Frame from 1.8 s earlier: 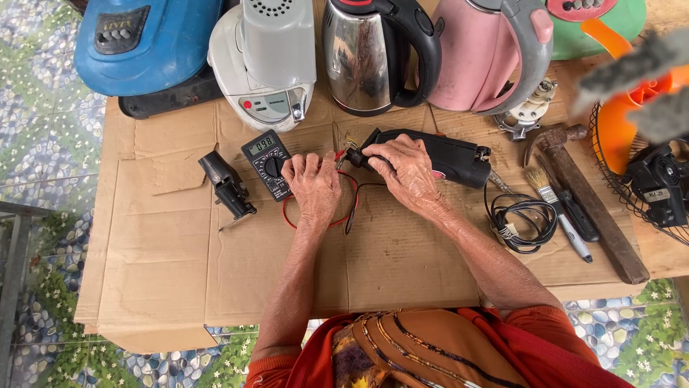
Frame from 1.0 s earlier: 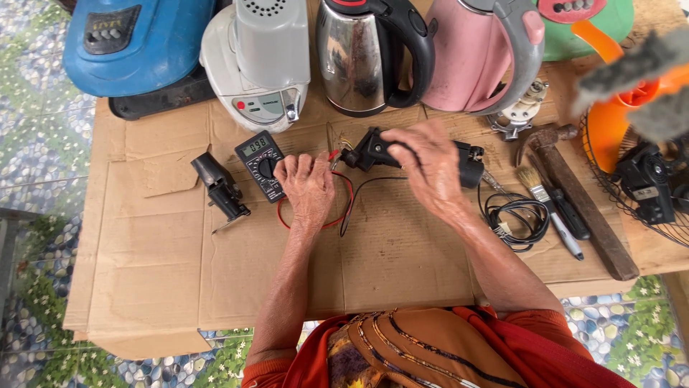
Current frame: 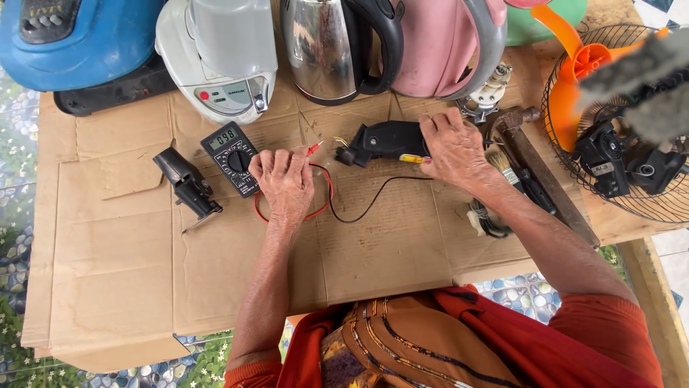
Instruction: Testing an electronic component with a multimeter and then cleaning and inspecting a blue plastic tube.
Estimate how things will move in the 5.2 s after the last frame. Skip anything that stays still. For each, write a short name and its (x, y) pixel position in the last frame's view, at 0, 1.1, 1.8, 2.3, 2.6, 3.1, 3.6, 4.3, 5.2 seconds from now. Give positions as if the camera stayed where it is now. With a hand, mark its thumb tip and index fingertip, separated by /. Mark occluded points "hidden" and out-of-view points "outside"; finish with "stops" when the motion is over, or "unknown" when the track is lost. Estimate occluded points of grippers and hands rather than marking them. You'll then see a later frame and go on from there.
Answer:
black digital multimeter: (235, 160) (235, 160) (248, 160) (294, 156) stops
red test probe with lead: (311, 151) (328, 176) (247, 157) (291, 156) (307, 164) (329, 182) stops
black test probe with lead: hidden (386, 132) (383, 159) (384, 163) (393, 148) (361, 170) (355, 173) stops
left hand: (303, 157)/(305, 153) (323, 182)/(321, 179) (250, 171)/(242, 168) (289, 165)/(285, 164) (300, 176)/(304, 170) (323, 190)/(323, 185) stops
right hand: (426, 161)/(425, 120) (382, 135)/(374, 121) (404, 145)/(388, 151) (410, 148)/(395, 156) (415, 148)/(412, 149) (371, 174)/(367, 173) (365, 178)/(355, 176) stops

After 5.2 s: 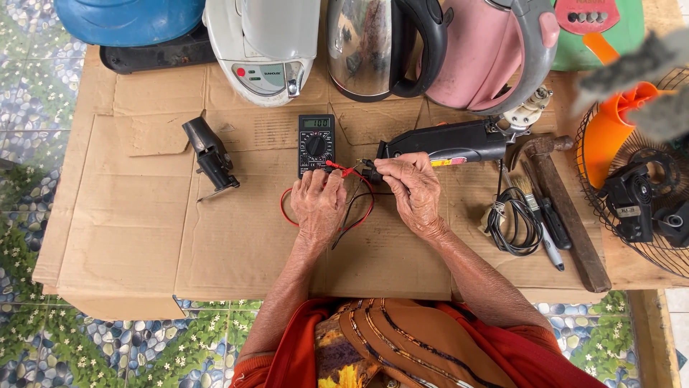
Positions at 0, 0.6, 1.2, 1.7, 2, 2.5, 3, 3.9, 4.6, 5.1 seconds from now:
red test probe with lead: (346, 172) (347, 173) (347, 172) (345, 172) (347, 172) (348, 169) (351, 171) (374, 224) (367, 242) (366, 239)
black test probe with lead: (372, 167) (375, 166) (377, 169) (375, 169) (375, 170) (375, 171) (376, 171) (395, 198) (378, 198) (380, 199)
left hand: (340, 180)/(339, 177) (342, 180)/(340, 176) (340, 179)/(339, 176) (339, 179)/(338, 175) (341, 178)/(340, 176) (340, 175)/(340, 171) (344, 177)/(344, 173) (382, 234)/(383, 206) (311, 194)/(308, 173) (339, 178)/(308, 137)
right hand: (385, 173)/(376, 169) (386, 173)/(379, 168) (390, 175)/(382, 170) (388, 175)/(380, 170) (387, 176)/(380, 171) (388, 176)/(380, 171) (388, 177)/(381, 171) (397, 231)/(380, 222) (362, 258)/(359, 225) (366, 253)/(360, 227)

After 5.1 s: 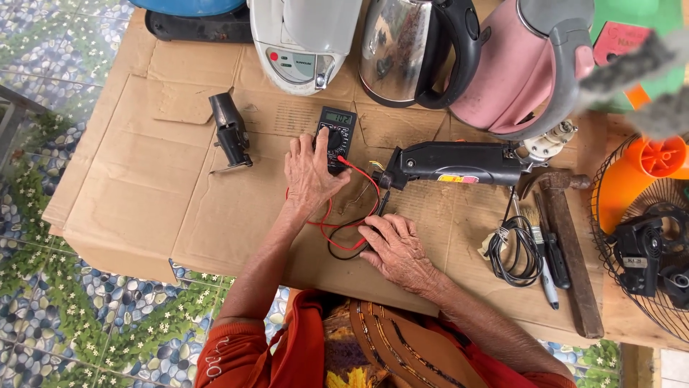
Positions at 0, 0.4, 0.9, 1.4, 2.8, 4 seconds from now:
black digital multimeter: (334, 139) (289, 129) (288, 137) stops
red test probe with lead: (363, 240) (367, 237) (365, 239) (358, 215) (332, 86) (317, 111)
black test probe with lead: (383, 204) (385, 202) (386, 200) (368, 207) (330, 119) hidden
left hand: (347, 177)/(324, 131) (300, 166)/(277, 129) (353, 211)/(354, 181) (339, 227)/(342, 217) (270, 185)/(283, 161) (270, 193)/(268, 193)
right hand: (360, 254)/(359, 227) (364, 251)/(360, 227) (366, 251)/(364, 228) (370, 247)/(360, 239) (322, 91)/(320, 75) (320, 148)/(318, 132)

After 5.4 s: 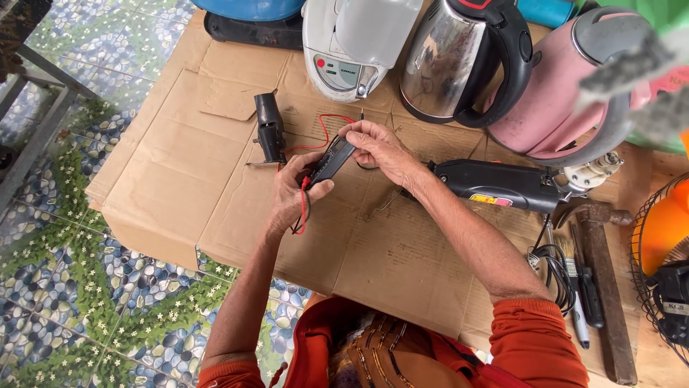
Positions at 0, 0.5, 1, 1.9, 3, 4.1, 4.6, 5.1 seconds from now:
black digital multimeter: (331, 162) (322, 155) (335, 145) (371, 131) (374, 120) (350, 109) (352, 110) (348, 116)
left hand: (335, 186)/(323, 157) (317, 167)/(318, 148) (346, 180)/(329, 129) (374, 181)/(370, 120) (378, 170)/(367, 114) (351, 134)/(336, 119) (351, 147)/(313, 136) (348, 158)/(332, 108)
right hand: (346, 132)/(342, 131) (321, 136)/(333, 114) (320, 153)/(339, 98) (345, 165)/(361, 94) (349, 156)/(359, 94) (356, 169)/(354, 101) (356, 174)/(359, 105) (362, 175)/(360, 112)

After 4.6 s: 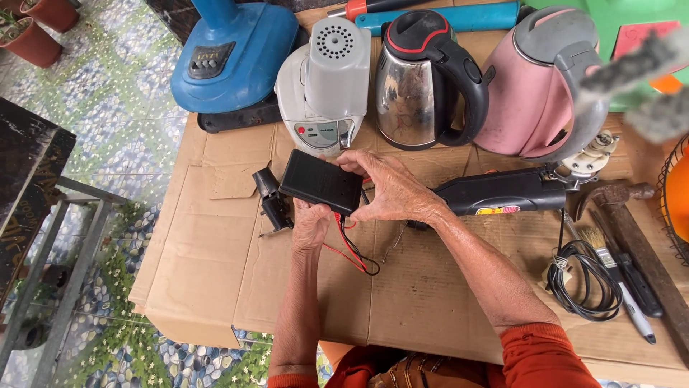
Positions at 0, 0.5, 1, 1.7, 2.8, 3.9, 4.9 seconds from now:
black digital multimeter: (321, 182) (324, 184) (332, 180) (345, 186) (356, 192) (367, 184) (347, 181)
left hand: (340, 202)/(304, 202) (342, 210)/(315, 171) (360, 203)/(330, 170) (373, 210)/(348, 176) (383, 223)/(360, 179) (341, 183)/(353, 178) (323, 181)/(340, 166)
right hand: (352, 225)/(337, 163) (358, 223)/(340, 168) (359, 207)/(342, 170) (352, 216)/(336, 158) (355, 217)/(342, 163) (371, 166)/(364, 149) (361, 184)/(356, 169)

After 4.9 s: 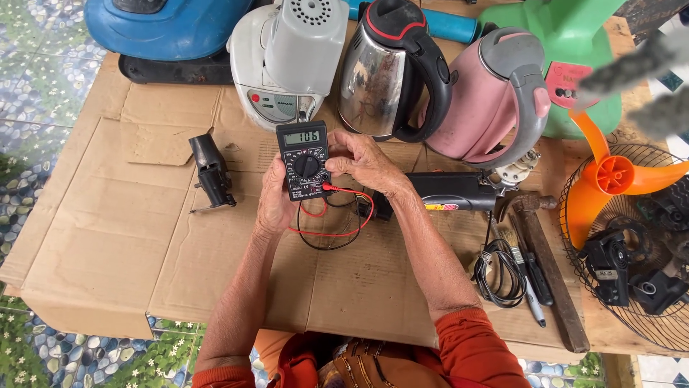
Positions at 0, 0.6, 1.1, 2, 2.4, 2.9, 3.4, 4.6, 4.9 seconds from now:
left hand: (280, 157)/(299, 144) (276, 160)/(306, 146) (271, 159)/(308, 146) (274, 163)/(312, 150) (271, 165)/(311, 154) stops
right hand: (321, 165)/(316, 149) (320, 155)/(333, 140) (316, 162)/(326, 164) (307, 169)/(323, 180) (305, 172)/(320, 180) (304, 174)/(319, 181) stops

